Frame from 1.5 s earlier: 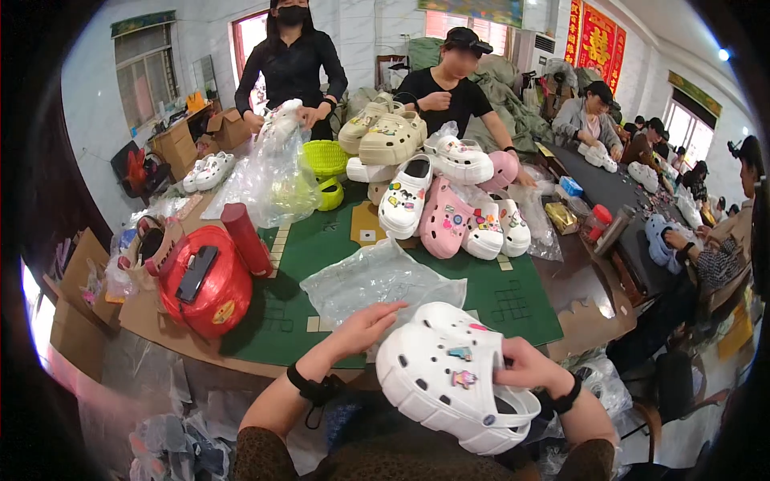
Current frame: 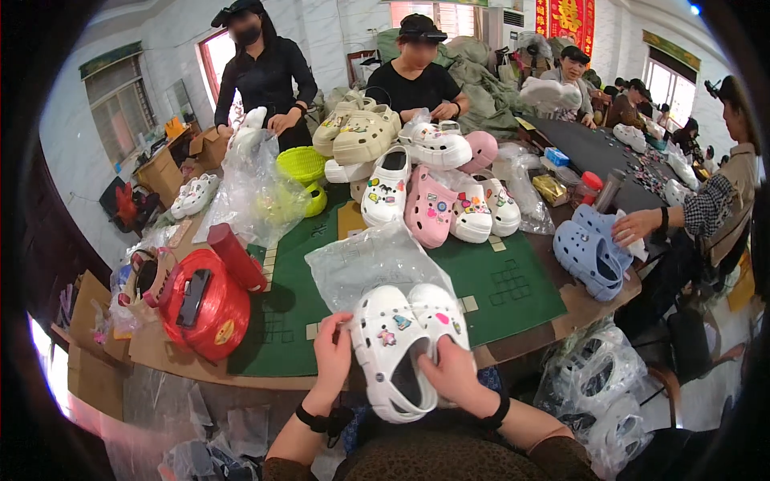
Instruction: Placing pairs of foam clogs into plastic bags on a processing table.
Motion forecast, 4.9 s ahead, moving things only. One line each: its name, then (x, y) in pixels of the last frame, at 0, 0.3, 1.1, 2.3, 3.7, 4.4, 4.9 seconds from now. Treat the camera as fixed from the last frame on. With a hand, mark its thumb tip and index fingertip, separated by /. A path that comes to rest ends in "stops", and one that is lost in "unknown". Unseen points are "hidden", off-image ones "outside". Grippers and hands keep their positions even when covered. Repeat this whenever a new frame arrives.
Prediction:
pair of white foam clogs with charms: (407, 346) (400, 352) (414, 373) (415, 378) (417, 376) (417, 379) (419, 383)
clear plastic slipper bag: (377, 267) (375, 271) (394, 278) (400, 281) (407, 274) (396, 272) (419, 291)
left hand: (345, 330)/(347, 319) (338, 337)/(336, 330) (346, 362)/(349, 353) (354, 371)/(352, 366) (364, 378)/(356, 360) (353, 378)/(358, 376) (357, 389)/(362, 385)
right hand: (419, 356)/(438, 355) (438, 372)/(439, 357) (470, 342)/(472, 340) (477, 352)/(479, 344) (481, 356)/(476, 339) (476, 354)/(475, 345) (483, 380)/(484, 373)

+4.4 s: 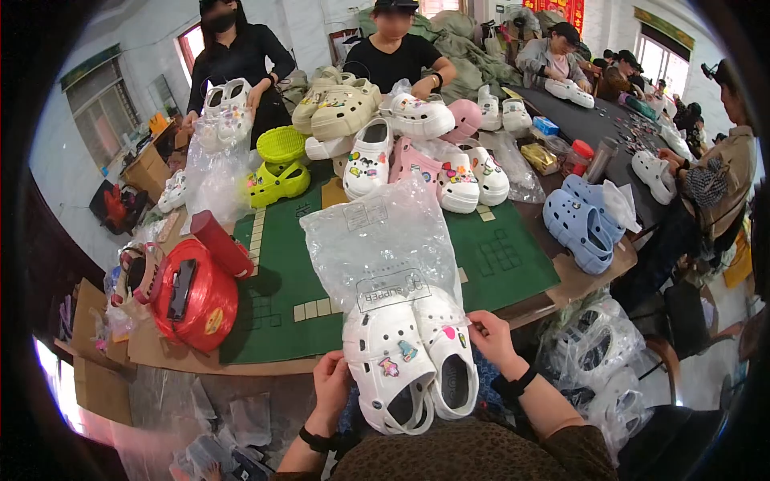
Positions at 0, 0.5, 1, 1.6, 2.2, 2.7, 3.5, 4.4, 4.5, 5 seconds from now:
pair of white foam clogs with charms: (409, 356) (412, 360) (417, 345) (426, 346) (431, 343) (427, 342) (425, 345) (419, 332) (407, 313) (393, 294)
clear plastic slipper bag: (383, 247) (407, 265) (424, 255) (446, 249) (441, 259) (436, 255) (435, 258) (419, 283) (405, 273) (386, 262)
left hand: (344, 358)/(349, 356) (349, 369)/(354, 364) (367, 370)/(360, 347) (384, 378)/(371, 348) (376, 354)/(375, 339) (366, 346)/(366, 339) (359, 361)/(356, 355) (372, 375)/(368, 368) (356, 343)/(356, 337) (341, 322)/(347, 319)
right hand: (469, 328)/(468, 319) (477, 355)/(478, 348) (459, 333)/(454, 324) (427, 364)/(417, 353) (482, 338)/(492, 312) (483, 347)/(485, 326) (480, 355)/(481, 349) (472, 387)/(482, 368) (464, 364)/(475, 341) (440, 353)/(456, 314)

